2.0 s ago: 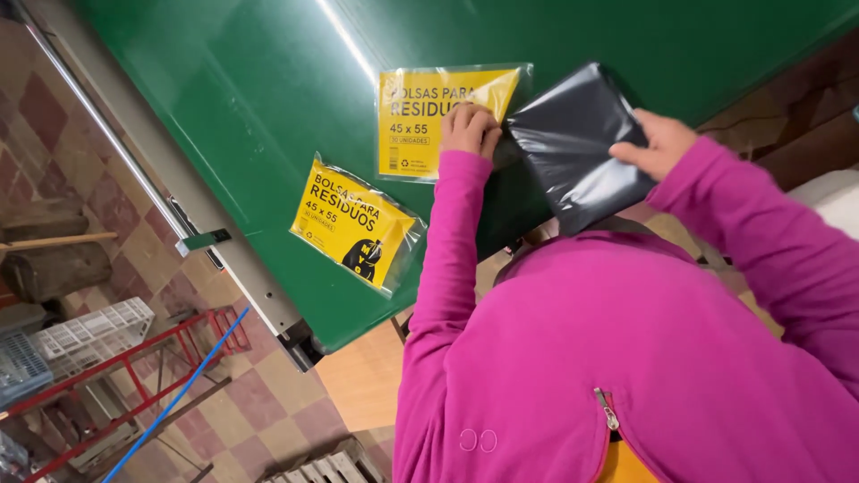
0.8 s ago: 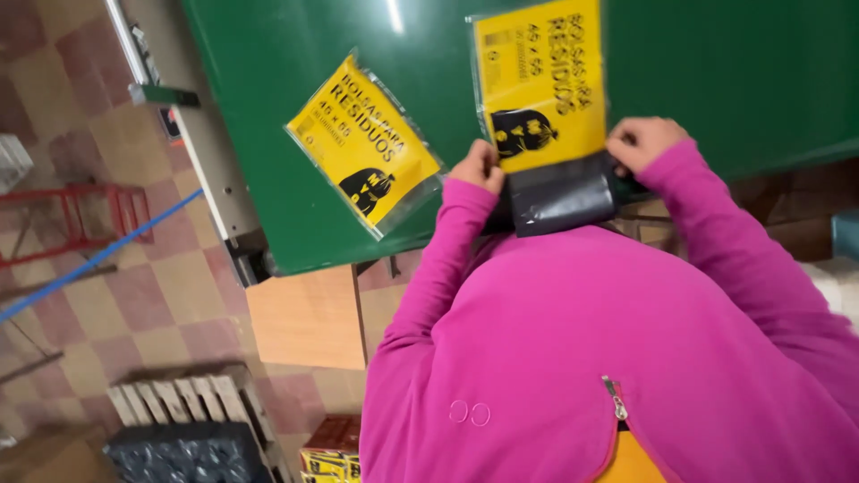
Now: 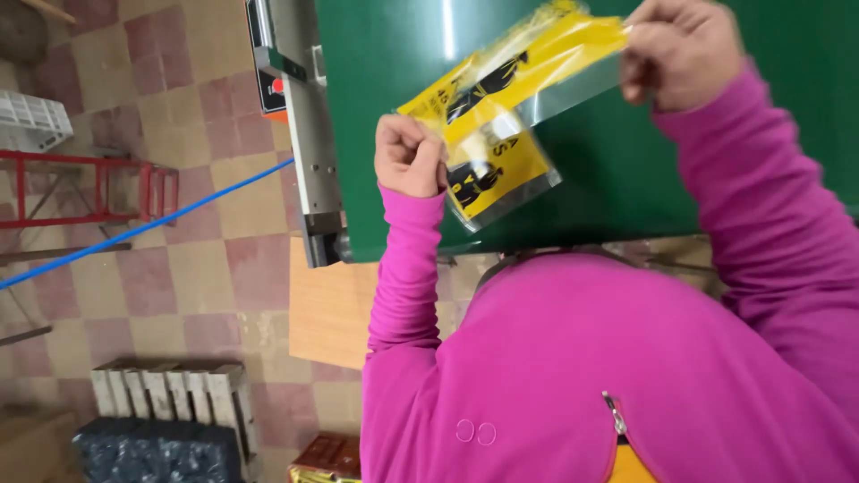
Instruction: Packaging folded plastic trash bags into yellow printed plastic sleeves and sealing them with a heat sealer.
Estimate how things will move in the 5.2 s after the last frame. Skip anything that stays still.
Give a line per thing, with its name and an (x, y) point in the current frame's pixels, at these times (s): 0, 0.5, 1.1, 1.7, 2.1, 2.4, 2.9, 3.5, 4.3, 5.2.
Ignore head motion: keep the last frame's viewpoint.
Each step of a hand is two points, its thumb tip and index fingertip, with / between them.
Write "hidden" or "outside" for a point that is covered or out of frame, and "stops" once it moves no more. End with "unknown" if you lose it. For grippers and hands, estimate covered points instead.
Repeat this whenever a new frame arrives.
yellow printed plastic sleeve: (526, 74) (464, 130) (466, 127) (657, 313) (812, 463) (828, 461) outside outside outside outside
yellow printed trash bag packet: (490, 168) (490, 168) (487, 193) hidden hidden hidden (846, 468) outside outside outside
left hand: (442, 145)/(426, 141) (473, 150)/(449, 124) (498, 158)/(460, 106) (667, 329)/(699, 292) (809, 443)/(823, 430) outside outside outside outside outside
right hand: (635, 41)/(631, 54) (544, 160)/(549, 160) (529, 161)/(534, 161) (731, 393)/(745, 378) outside outside outside outside outside outside

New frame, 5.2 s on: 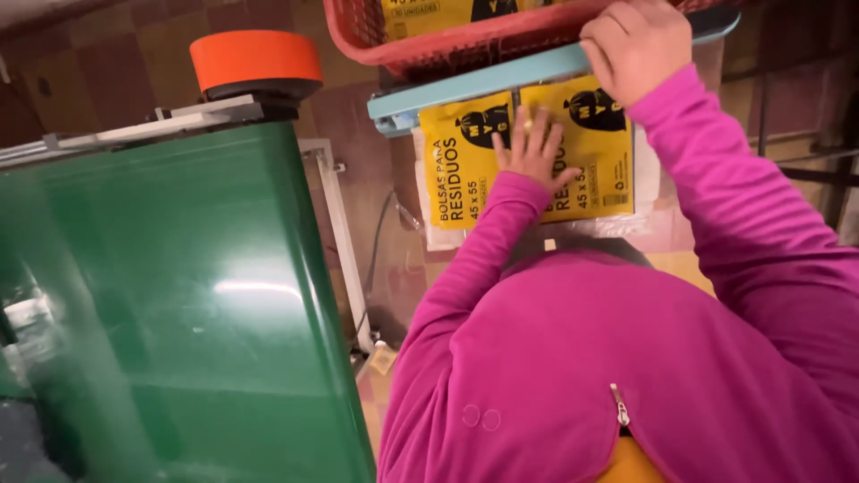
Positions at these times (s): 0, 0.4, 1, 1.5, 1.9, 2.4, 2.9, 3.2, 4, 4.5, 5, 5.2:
yellow printed plastic sleeve: (466, 164) (467, 164) (472, 167) (471, 165) (472, 167) (473, 169) (477, 165) (480, 166) (483, 167) (447, 195) (519, 174) (524, 165)
yellow printed trash bag packet: (584, 150) (586, 155) (587, 155) (576, 154) (576, 154) (576, 154) (576, 154) (576, 154) (575, 169) (566, 140) (554, 238) (548, 232)
light blue heat sealer: (537, 75) (536, 82) (530, 87) (525, 88) (523, 83) (524, 82) (524, 83) (522, 82) (528, 117) stops
stack of black trash bags: hidden hidden hidden hidden hidden hidden hidden hidden hidden (88, 316) (88, 316) (255, 309)
left hand: (571, 171)/(545, 121) (583, 170)/(573, 116) (582, 163)/(574, 116) (533, 202)/(488, 170) (530, 233)/(492, 202) (480, 185)/(436, 174) (473, 167)/(430, 170) (476, 167)/(436, 170) (468, 171)/(452, 172) (440, 208)/(429, 199) (483, 197)/(460, 197) (369, 258)/(311, 276)
right hand: (593, 56)/(598, 54) (585, 52)/(593, 48) (583, 55)/(592, 50) (573, 61)/(582, 54) (570, 60)/(582, 53) (572, 61)/(585, 55) (572, 59)/(587, 55) (573, 61)/(589, 57) (601, 139)/(602, 123) (591, 132)/(617, 107) (542, 161)/(547, 146) (545, 162)/(550, 142)

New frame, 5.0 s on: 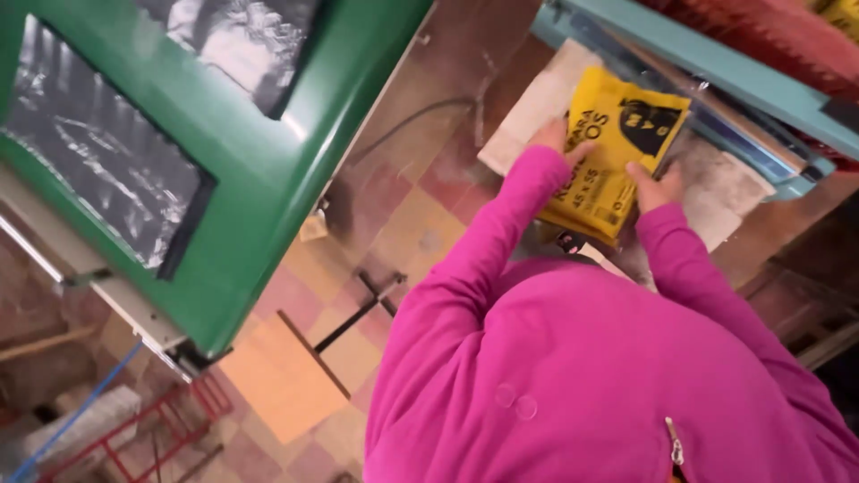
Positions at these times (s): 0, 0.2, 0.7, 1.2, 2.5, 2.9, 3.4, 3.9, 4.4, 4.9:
yellow printed plastic sleeve: (615, 150) (616, 152) (648, 102) outside hidden hidden hidden hidden hidden hidden
stack of black trash bags: (107, 148) (107, 148) (107, 148) hidden (122, 252) (47, 264) (69, 226) (151, 182) (122, 210) (117, 253)
stack of black trash bags: (239, 43) (296, 43) (269, 16) stops
left hand: (581, 137)/(558, 122) (442, 97)/(382, 60) (500, 129)/(506, 94) outside (224, 293)/(194, 288) (217, 297)/(203, 286) (133, 249)/(132, 249) (181, 242)/(189, 250) (176, 247)/(184, 259) (154, 261)/(166, 259)
right hand: (634, 161)/(647, 154) (635, 164)/(653, 152) (671, 138)/(717, 105) outside (293, 256)/(252, 236) (260, 237)/(221, 230) (176, 162)/(172, 146) (161, 113)/(149, 87) (133, 138)/(130, 134) (205, 220)/(192, 217)

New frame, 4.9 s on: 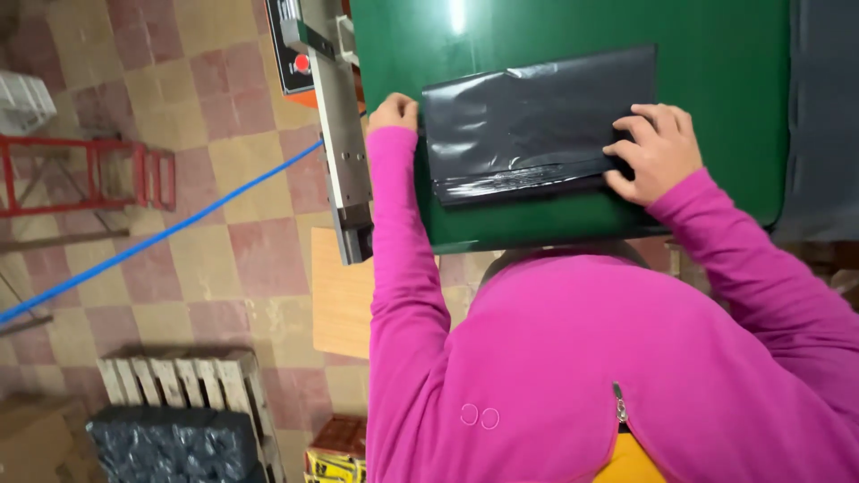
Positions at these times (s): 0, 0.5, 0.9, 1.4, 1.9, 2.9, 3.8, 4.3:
stack of black trash bags: (540, 126) (538, 136) (560, 134) (579, 164) (611, 155) (551, 149) stops
stack of black trash bags: (824, 118) (824, 118) (824, 118) (824, 118) (824, 118) outside outside outside
left hand: (423, 102)/(425, 106) (515, 167)/(490, 116) (511, 206)/(501, 197) (534, 237)/(536, 231) (551, 135)/(545, 125) (797, 70)/(786, 61) (733, 21)/(718, 40) (691, 20)/(686, 23)
right hand: (618, 162)/(615, 147) (534, 134)/(551, 72) (520, 232)/(519, 169) (537, 236)/(531, 201) (628, 198)/(629, 174) outside outside outside

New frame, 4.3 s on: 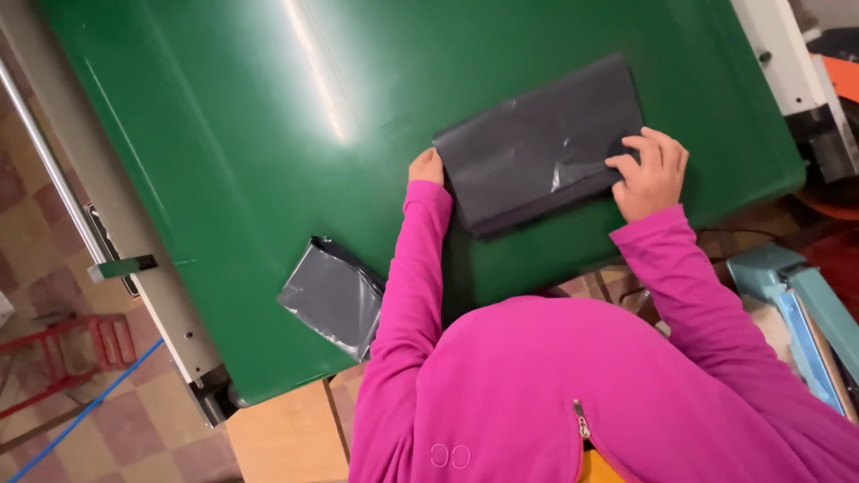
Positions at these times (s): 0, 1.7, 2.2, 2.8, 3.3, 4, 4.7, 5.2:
stack of black trash bags: (333, 297) (333, 297) (333, 297) (333, 297) (319, 311) (356, 349) hidden hidden
stack of black trash bags: (541, 145) (531, 257) (344, 299) (378, 262) (369, 267) (359, 295) (404, 342) (404, 342)
left hand: (436, 150)/(439, 148) (515, 245)/(505, 233) (267, 295)/(254, 297) (180, 269)/(142, 267) (164, 270)/(130, 269) (374, 289)/(344, 248) outside outside
right hand: (627, 177)/(615, 166) (563, 224)/(578, 176) (362, 279)/(368, 258) (397, 235)/(402, 226) (382, 239)/(394, 225) (371, 272)/(378, 260) outside outside

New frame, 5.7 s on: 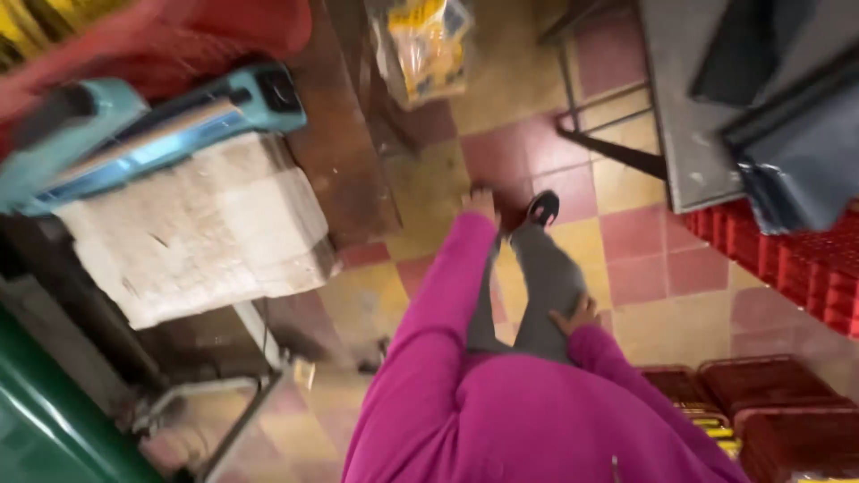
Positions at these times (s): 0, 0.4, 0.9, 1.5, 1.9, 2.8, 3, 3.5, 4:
empty yellow printed sleeves: hidden hidden hidden hidden hidden (439, 73) (429, 84) (544, 219) (435, 352)
left hand: (498, 216)/(484, 187) (464, 111)/(449, 85) (440, 82)/(434, 92) (435, 79)/(424, 79) (437, 81)/(425, 84) (435, 88)/(427, 95) (432, 91)/(419, 99) (522, 245)/(506, 241) (442, 433)/(431, 419)
right hand: (552, 316)/(584, 292) (605, 262)/(661, 240) (631, 225)/(686, 214) (636, 222)/(690, 211) (645, 221)/(700, 211) (647, 215)/(700, 197) (639, 227)/(699, 201) (625, 235)/(622, 224) (456, 302)/(437, 288)

